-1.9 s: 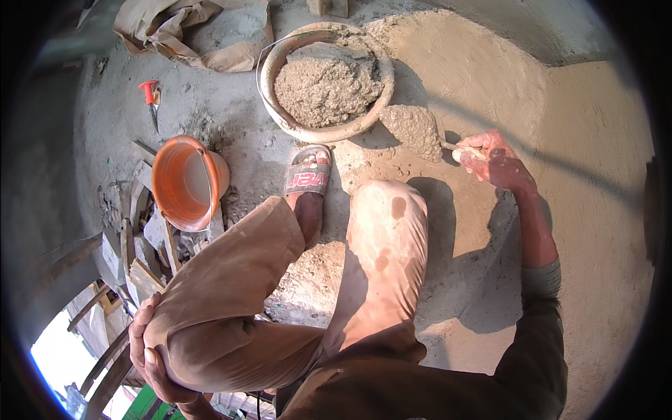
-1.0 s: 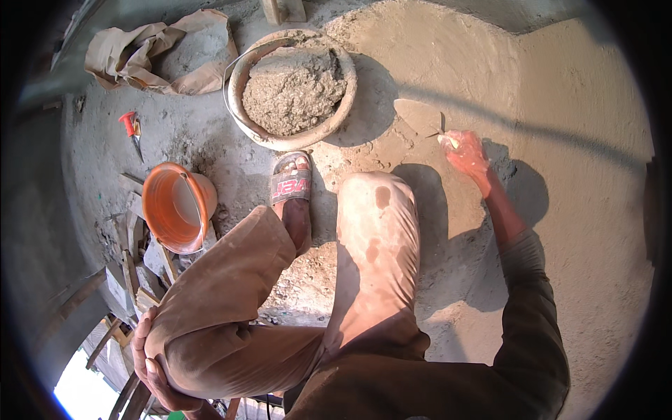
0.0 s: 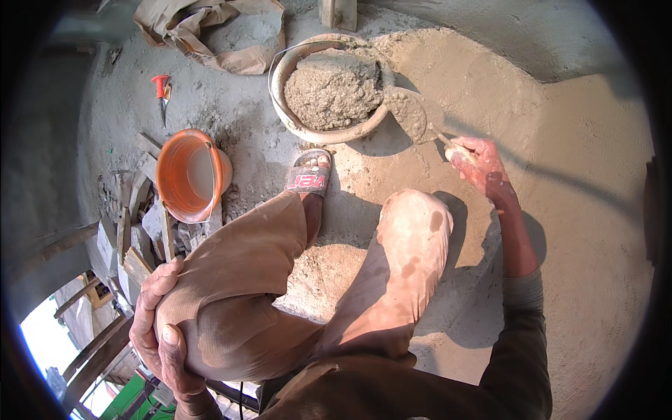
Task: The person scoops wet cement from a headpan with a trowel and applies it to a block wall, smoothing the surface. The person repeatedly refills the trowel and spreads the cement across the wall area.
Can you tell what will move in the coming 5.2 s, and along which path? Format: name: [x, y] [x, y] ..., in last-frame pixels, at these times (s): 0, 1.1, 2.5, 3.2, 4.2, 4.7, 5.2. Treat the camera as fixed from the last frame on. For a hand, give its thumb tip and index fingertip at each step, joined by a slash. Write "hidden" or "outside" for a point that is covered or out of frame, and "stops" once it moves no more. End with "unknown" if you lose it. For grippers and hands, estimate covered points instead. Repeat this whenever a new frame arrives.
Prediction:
pointed trowel with wooden handle: [423, 123] [452, 163] [133, 362] [122, 370] [162, 377] outside [181, 415]
round cement pail with wire handle: [332, 89] [343, 85] outside outside [303, 413] stops
left hand: [169, 332]/[173, 276] [290, 56]/[286, 68] outside outside outside unknown
right hand: [449, 152]/[450, 149] [439, 217]/[447, 209] [117, 353]/[113, 341] [105, 375]/[101, 374] [152, 387]/[150, 381] outside [165, 409]/[159, 401]

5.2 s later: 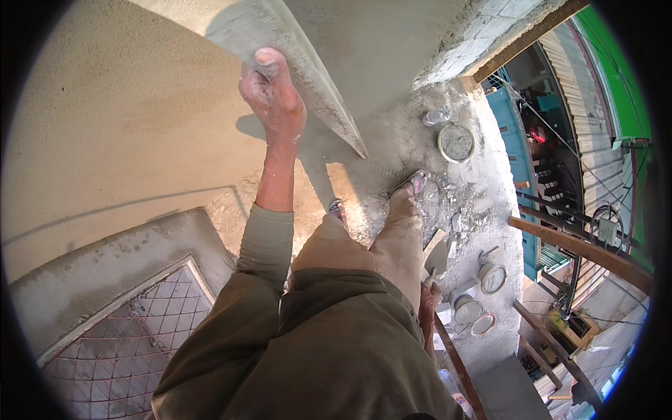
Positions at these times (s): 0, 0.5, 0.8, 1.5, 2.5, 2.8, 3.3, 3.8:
pointed trowel with wooden handle: [436, 266] [447, 238] [455, 218] [440, 263] [452, 184] [472, 158] [431, 183] [439, 175]
long straightedge screed board: [268, 42] [131, 245] [119, 285] [125, 270] [308, 179] stops
clear plastic water bottle: [436, 117] [436, 117] [436, 117] [436, 117] [436, 117] [436, 117] [435, 120] [412, 117]
left hand: [267, 46]/[274, 83] [108, 256]/[101, 239] [103, 298]/[111, 279] [101, 281]/[106, 277] [365, 171]/[347, 157] [380, 158]/[360, 137] [447, 117]/[435, 106] [430, 124]/[421, 120]
right hand: [420, 280]/[425, 284] [438, 295]/[440, 298] [445, 240]/[447, 245] [433, 280]/[434, 285] [453, 199]/[455, 200] [476, 167]/[476, 170] [424, 181]/[422, 184] [434, 173]/[431, 174]

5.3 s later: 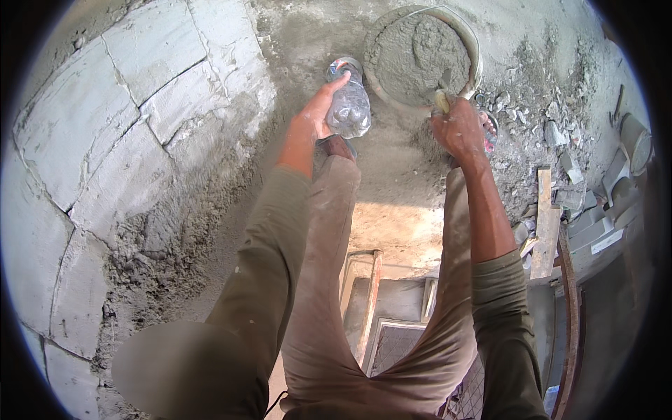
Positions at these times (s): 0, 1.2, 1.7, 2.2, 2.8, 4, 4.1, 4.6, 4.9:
pointed trowel with wooden handle: [445, 89] [465, 108] [456, 102] [456, 102] [456, 102] [457, 101] [457, 100] [445, 82] [442, 83]
clear plastic water bottle: [348, 101] [348, 96] [341, 99] [332, 98] [342, 92] [342, 76] [340, 75] [333, 88] [333, 88]
left hand: [347, 73]/[358, 89] [336, 69]/[353, 82] [336, 68]/[348, 80] [335, 72]/[336, 83] [344, 77]/[329, 80] [364, 80]/[327, 80] [364, 76]/[325, 77] [333, 180]/[319, 170] [341, 275]/[314, 256]
right hand: [439, 114]/[442, 108] [458, 146]/[469, 136] [359, 88]/[352, 93] [343, 80]/[335, 82] [347, 74]/[342, 78] [454, 128]/[466, 125] [450, 126]/[459, 123] [452, 125]/[458, 115] [432, 105]/[439, 105]

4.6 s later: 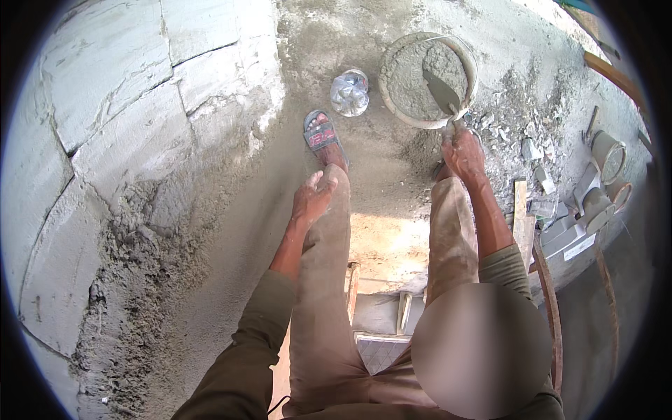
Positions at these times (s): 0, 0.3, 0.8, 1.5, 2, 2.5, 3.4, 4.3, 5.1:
pointed trowel with wooden handle: [446, 100] [441, 102] [431, 97] [342, 60] [453, 94] [407, 72] [437, 98] [247, 31] [431, 103]
left hand: [337, 179]/[320, 172] [337, 275]/[309, 255] [335, 263]/[309, 249] [313, 257]/[293, 246] [311, 258]/[289, 249] [311, 255]/[289, 245] [315, 255]/[290, 245] [306, 250]/[285, 245] [317, 255]/[295, 247]
right hand: [452, 136]/[456, 128] [433, 119]/[437, 120] [415, 136]/[415, 139] [308, 94]/[319, 96] [425, 119]/[435, 123] [396, 106]/[392, 111] [432, 108]/[440, 117] [244, 75]/[258, 77] [425, 136]/[424, 147]

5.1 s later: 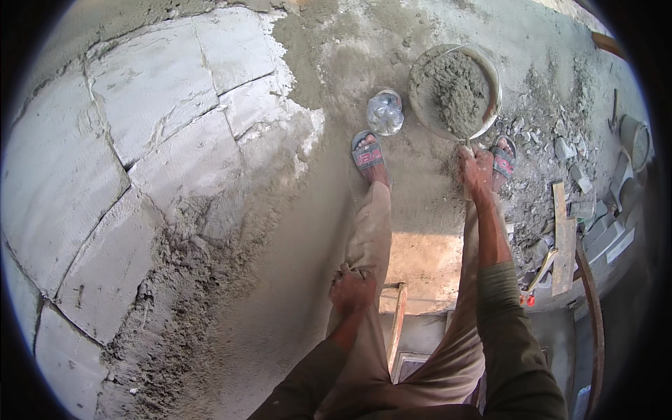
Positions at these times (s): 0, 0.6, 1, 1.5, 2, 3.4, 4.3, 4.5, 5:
pointed trowel with wooden handle: [462, 113] [300, 134] [494, 100] [459, 104] [365, 160] [372, 148] [484, 47] [435, 2] [449, 122]
left hand: [363, 272]/[342, 264] [360, 275]/[345, 269] [362, 274]/[344, 268] [360, 273]/[338, 265] [360, 271]/[340, 264] [359, 271]/[338, 264] [350, 263]/[327, 258] [343, 257]/[323, 254] [339, 261]/[320, 257]
right hand: [460, 147]/[460, 158] [312, 177]/[325, 174] [475, 125]/[484, 133] [449, 135]/[447, 147] [362, 197]/[371, 198] [375, 180]/[384, 181] [473, 79]/[470, 90] [394, 23]/[406, 37] [435, 155]/[444, 158]

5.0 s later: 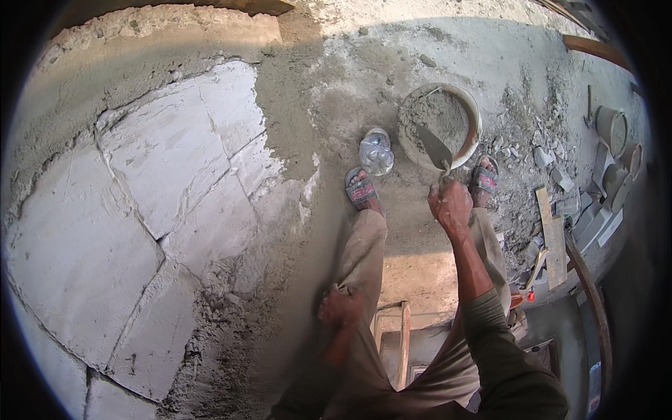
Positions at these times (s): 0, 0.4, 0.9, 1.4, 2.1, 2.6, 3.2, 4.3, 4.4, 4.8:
pointed trowel with wooden handle: [439, 155] [430, 140] [469, 83] [266, 102] [440, 134] [477, 45] [453, 166] [343, 18] [285, 1] [436, 140]
left hand: [349, 291]/[331, 289] [358, 293]/[338, 290] [355, 288]/[337, 287] [343, 285]/[325, 283] [360, 292]/[342, 289] [354, 288]/[337, 286] [365, 296]/[345, 293] [351, 279]/[335, 277] [348, 276]/[332, 274] [355, 285]/[336, 280]
right hand: [429, 188]/[436, 189] [437, 170]/[441, 172] [459, 113]/[456, 126] [270, 148]/[284, 148] [445, 170]/[449, 178] [435, 63]/[443, 73] [442, 195]/[448, 196] [329, 43]/[342, 52] [279, 43]/[294, 47] [432, 174]/[440, 177]

